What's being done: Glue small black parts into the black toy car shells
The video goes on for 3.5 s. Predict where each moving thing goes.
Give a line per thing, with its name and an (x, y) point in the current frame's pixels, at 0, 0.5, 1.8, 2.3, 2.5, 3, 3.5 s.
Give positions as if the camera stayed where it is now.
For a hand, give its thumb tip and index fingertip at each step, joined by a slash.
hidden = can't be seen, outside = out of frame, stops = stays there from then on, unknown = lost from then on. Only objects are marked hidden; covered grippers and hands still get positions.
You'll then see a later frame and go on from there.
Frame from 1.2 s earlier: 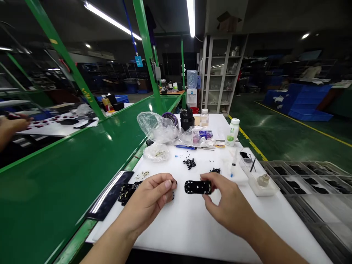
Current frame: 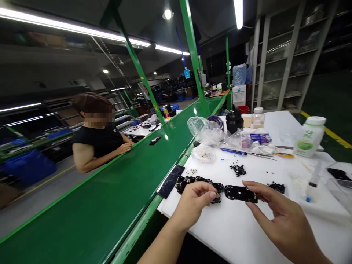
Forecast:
left hand: (218, 193)/(217, 195) (211, 193)/(211, 194) (223, 183)/(223, 184) (223, 183)/(225, 184) (223, 183)/(225, 185) (225, 186)/(225, 187) (226, 186)/(225, 186)

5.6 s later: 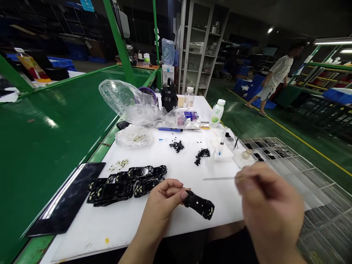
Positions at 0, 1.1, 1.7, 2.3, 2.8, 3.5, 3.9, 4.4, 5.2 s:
black toy car shell: (198, 205) (198, 204) (201, 193) (215, 189) (224, 184) (225, 186) (225, 188) (224, 189) (230, 188)
thin metal tool: (223, 178) hidden (256, 148) hidden hidden hidden hidden hidden hidden
small black part: hidden hidden hidden hidden hidden hidden (196, 181) (195, 184) (210, 178)
left hand: (188, 191)/(182, 187) (188, 189)/(181, 185) (194, 182)/(183, 180) (202, 180)/(193, 179) (195, 160)/(198, 164) unknown
right hand: (248, 176)/(250, 175) (282, 154)/(282, 156) (259, 158)/(259, 150) (221, 200)/(218, 183) (230, 193)/(227, 179) (231, 197)/(228, 180) (231, 198)/(228, 182) (230, 198)/(228, 181) (237, 200)/(235, 181)

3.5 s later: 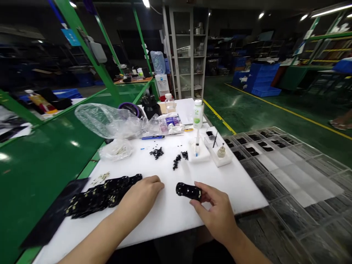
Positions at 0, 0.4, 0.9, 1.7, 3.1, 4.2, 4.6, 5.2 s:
black toy car shell: (189, 191) (189, 193) (188, 194) (189, 193) (184, 201) (203, 182) stops
small black part: hidden (162, 189) (161, 192) (160, 186) (164, 196) (179, 189) (176, 180) (176, 180)
right hand: (194, 202)/(193, 185) (193, 203)/(193, 186) (194, 203)/(193, 186) (194, 205)/(195, 185) (191, 216)/(193, 192) (204, 195)/(209, 178) (203, 194)/(206, 180) (204, 195)/(207, 180)

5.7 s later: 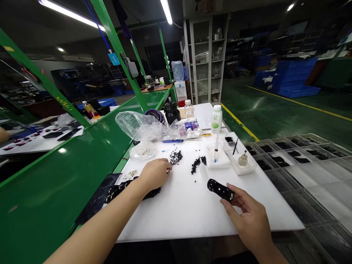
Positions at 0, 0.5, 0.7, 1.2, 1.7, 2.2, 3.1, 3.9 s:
black toy car shell: (221, 190) (220, 191) (216, 194) (205, 204) (201, 209) (196, 212) (191, 221) (184, 209)
small black part: (168, 171) (177, 178) (167, 199) (163, 216) (169, 211) (173, 211) (176, 214) hidden
left hand: (166, 172)/(171, 173) (174, 175)/(175, 179) (167, 200)/(165, 199) (164, 216)/(162, 213) (170, 212)/(167, 210) (175, 214)/(170, 208) (179, 218)/(176, 213) (175, 218)/(170, 211)
right hand: (224, 201)/(226, 186) (224, 201)/(226, 186) (220, 205)/(222, 189) (210, 220)/(213, 196) (206, 225)/(208, 200) (204, 227)/(203, 202) (203, 233)/(193, 215) (227, 192)/(225, 174)

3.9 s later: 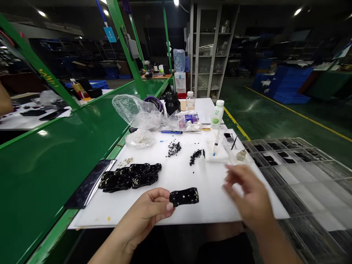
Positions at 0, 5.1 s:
black toy car shell: (184, 197) (181, 203)
left hand: (175, 204)/(169, 198) (160, 223)/(155, 210)
right hand: (228, 182)/(227, 165) (195, 212)/(199, 173)

